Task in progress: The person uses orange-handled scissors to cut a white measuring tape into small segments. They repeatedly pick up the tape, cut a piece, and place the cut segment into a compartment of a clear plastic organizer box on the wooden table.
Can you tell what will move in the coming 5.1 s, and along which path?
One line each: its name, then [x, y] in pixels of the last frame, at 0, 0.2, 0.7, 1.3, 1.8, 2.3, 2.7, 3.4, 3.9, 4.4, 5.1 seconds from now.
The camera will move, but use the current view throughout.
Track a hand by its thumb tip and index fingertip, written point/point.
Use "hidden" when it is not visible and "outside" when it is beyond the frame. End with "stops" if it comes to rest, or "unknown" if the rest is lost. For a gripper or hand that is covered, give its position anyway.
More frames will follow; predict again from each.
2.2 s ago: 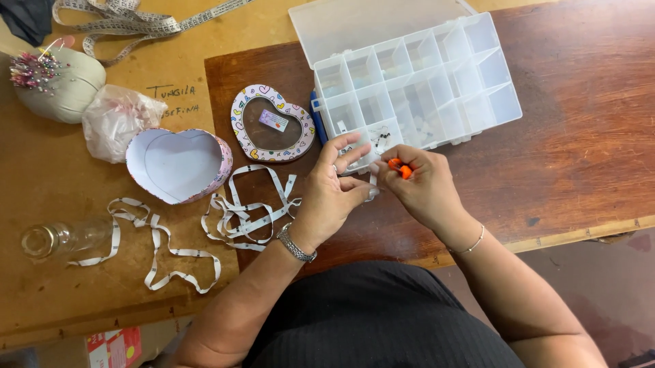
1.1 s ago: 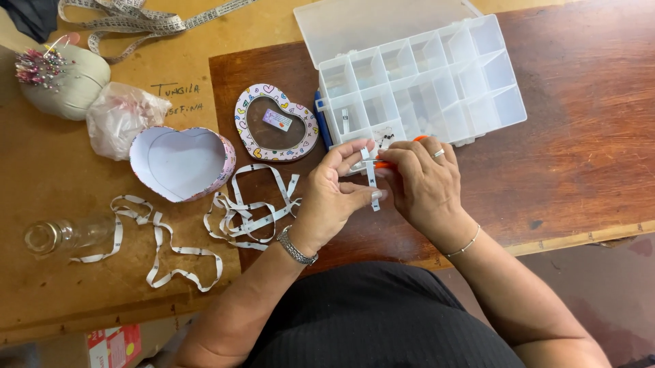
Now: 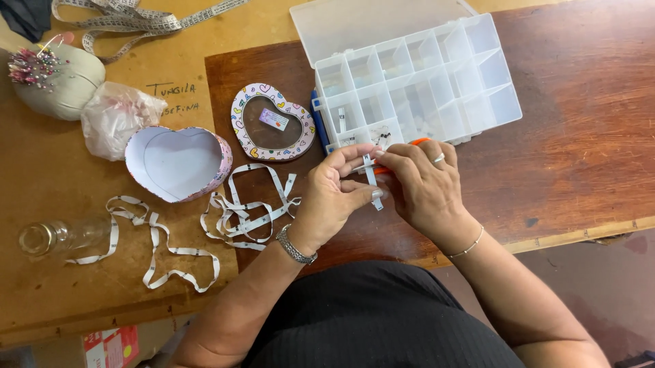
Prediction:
orange-handled thread snips: [385, 168] [391, 166] [411, 168] [409, 156] [388, 170] [414, 175] [399, 149] [392, 167] [413, 192] [411, 214] [410, 220]
short white printed tape strip: [372, 182] [373, 183] [372, 186] [372, 186] [373, 179] [371, 188] [379, 192] [372, 179] [368, 168] [350, 152] hidden
left hand: [381, 193]/[372, 145] [377, 189]/[367, 143] [375, 190]/[347, 125] [383, 199]/[375, 155] [382, 192]/[372, 146] [375, 190]/[351, 128] [385, 200]/[378, 167] [380, 194]/[371, 148] [368, 159]/[352, 133] [352, 152]/[353, 134] [324, 149]/[330, 127]
right hand: [377, 172]/[379, 155] [381, 170]/[385, 155] [384, 175]/[393, 158] [397, 163]/[402, 138] [378, 178]/[384, 160] [379, 180]/[389, 162] [380, 154]/[386, 131] [385, 173]/[391, 157] [400, 199]/[406, 177] [394, 224]/[399, 194] [394, 233]/[399, 207]

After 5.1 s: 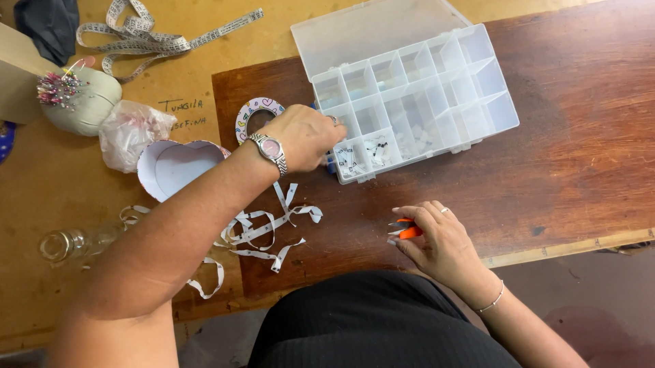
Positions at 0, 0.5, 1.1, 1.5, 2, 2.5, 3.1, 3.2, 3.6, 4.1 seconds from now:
orange-handled thread snips: [408, 229] [416, 233] [419, 240] [427, 242] [407, 251] [412, 255] [405, 231] [398, 222] [398, 180] [392, 129]
long white printed tape strip: [263, 223] [263, 223] [263, 223] [263, 223] [255, 252] hidden [369, 226] [366, 201] [351, 170] [360, 131]
left hand: [323, 160]/[329, 138] [326, 136]/[343, 131] [321, 143]/[348, 155] [271, 203]/[272, 211] [258, 192]/[276, 184] [269, 208]/[270, 224] [365, 247]/[360, 223] [369, 232]/[359, 209] [367, 200]/[367, 195] [370, 148]/[368, 100]
right hand: [392, 242]/[397, 216] [401, 244]/[404, 218] [406, 254]/[407, 226] [416, 255]/[414, 233] [397, 263]/[393, 240] [380, 256]/[387, 224] [375, 225]/[387, 232] [372, 215]/[386, 221] [370, 184]/[377, 166] [386, 133]/[388, 108]

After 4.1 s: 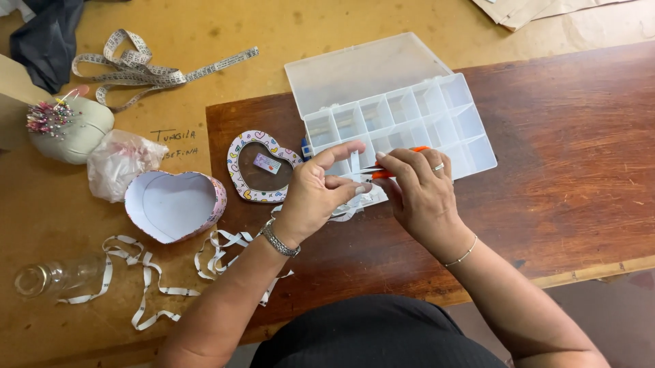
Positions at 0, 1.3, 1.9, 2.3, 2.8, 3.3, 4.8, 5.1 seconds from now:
orange-handled thread snips: [382, 172] [389, 170] [386, 161] [384, 160] [392, 166] [400, 144] [383, 165] [391, 159]
long white printed tape strip: [355, 196] [362, 195] [363, 176] [364, 187] [369, 188] [360, 177] [368, 182] [367, 183]
left hand: [360, 188]/[359, 143] [367, 185]/[359, 141] stops
right hand: [376, 174]/[378, 152] [374, 175]/[370, 174] [381, 165]/[383, 146] [377, 163]/[380, 147] [376, 172]/[373, 174] [387, 152]/[388, 131] [377, 166]/[377, 150] [380, 163]/[385, 149]

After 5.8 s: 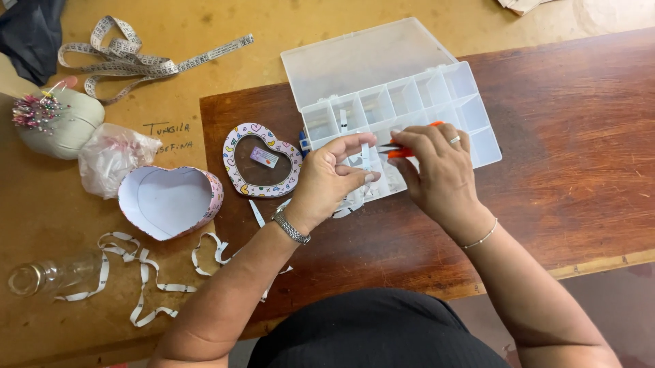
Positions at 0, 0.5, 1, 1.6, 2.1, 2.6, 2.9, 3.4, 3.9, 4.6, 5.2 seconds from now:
orange-handled thread snips: [401, 150] [402, 160] [405, 136] [403, 157] [407, 140] [385, 156] [381, 156] [377, 132] [359, 139] [387, 111] [392, 131]
long white printed tape strip: [366, 170] [371, 174] [369, 175] [370, 180] [368, 177] [370, 180] [372, 186] [365, 185] [363, 186] [359, 190] [360, 195]
left hand: [371, 177]/[371, 134] [370, 176]/[358, 119] [372, 179]/[376, 140] [373, 180]/[362, 124] [370, 180]/[375, 137] [373, 176]/[370, 131] [374, 179]/[368, 131] [368, 183]/[348, 141] [363, 181]/[330, 131] [357, 178]/[328, 139] [367, 186]/[372, 151]
right hand: [391, 154]/[394, 134] [378, 165]/[380, 156] [387, 151]/[394, 122] [382, 165]/[388, 148] [389, 150]/[396, 123] [380, 157]/[381, 147] [376, 157]/[378, 146] [384, 141]/[358, 116] [366, 144]/[349, 125] [369, 123]/[370, 116] [364, 147]/[373, 122]

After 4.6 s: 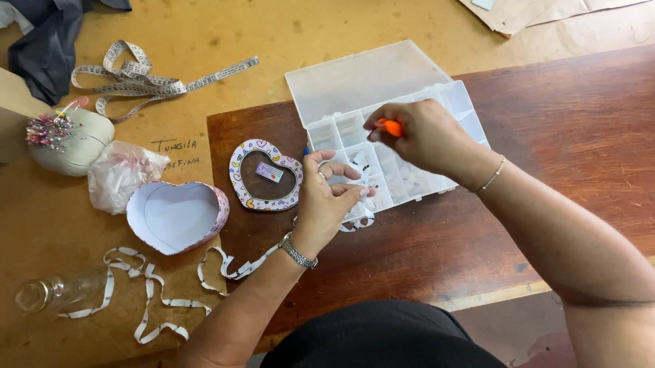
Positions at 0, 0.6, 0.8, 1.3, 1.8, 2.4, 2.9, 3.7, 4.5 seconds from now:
orange-handled thread snips: [390, 127] [396, 145] [402, 156] [389, 164] [395, 169] [387, 170] [399, 178] [391, 168] [398, 147]
long white printed tape strip: [364, 202] [366, 207] [368, 196] [380, 197] [382, 204] [379, 192] [377, 195] [386, 189] [385, 206]
left hand: [362, 191]/[333, 153] [373, 198]/[377, 165] [369, 193]/[367, 146] [379, 193]/[370, 143] [377, 194]/[362, 151] [380, 194]/[371, 152] [378, 192]/[365, 141] [380, 191]/[375, 142] [377, 196]/[374, 149]
right hand: [373, 138]/[374, 131] [370, 161]/[377, 137] [392, 162]/[394, 142] [384, 167]/[387, 150] [381, 175]/[376, 175] [382, 172]/[383, 154] [380, 183]/[380, 177] [384, 170]/[386, 152] [374, 163]/[382, 137]

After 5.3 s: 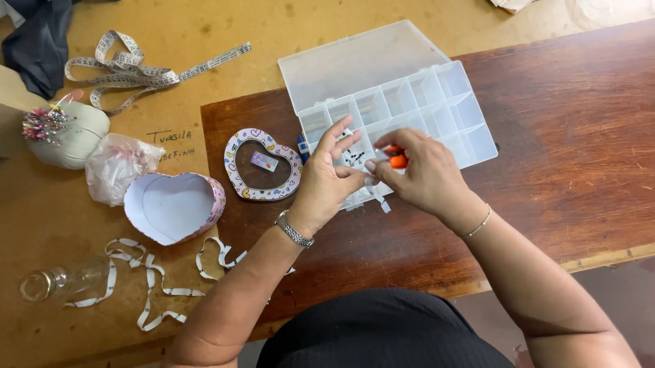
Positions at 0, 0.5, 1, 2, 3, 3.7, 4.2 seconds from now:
orange-handled thread snips: [397, 158] [400, 132] [379, 154] [378, 160] [415, 163] [426, 194] [447, 200]
long white printed tape strip: [377, 193] [366, 174] [369, 180] [370, 172] hidden hidden hidden
left hand: [370, 178]/[349, 118] [370, 182]/[369, 136] [371, 181]/[359, 127] [374, 182]/[367, 136] [354, 138]/[364, 142] [350, 136]/[346, 144] [347, 123]/[352, 115]
right hand: [373, 164]/[377, 152] [384, 140]/[388, 115] [377, 154]/[377, 144] [377, 159]/[374, 146] [403, 169]/[406, 146] [407, 204]/[411, 173] [425, 210]/[433, 180]

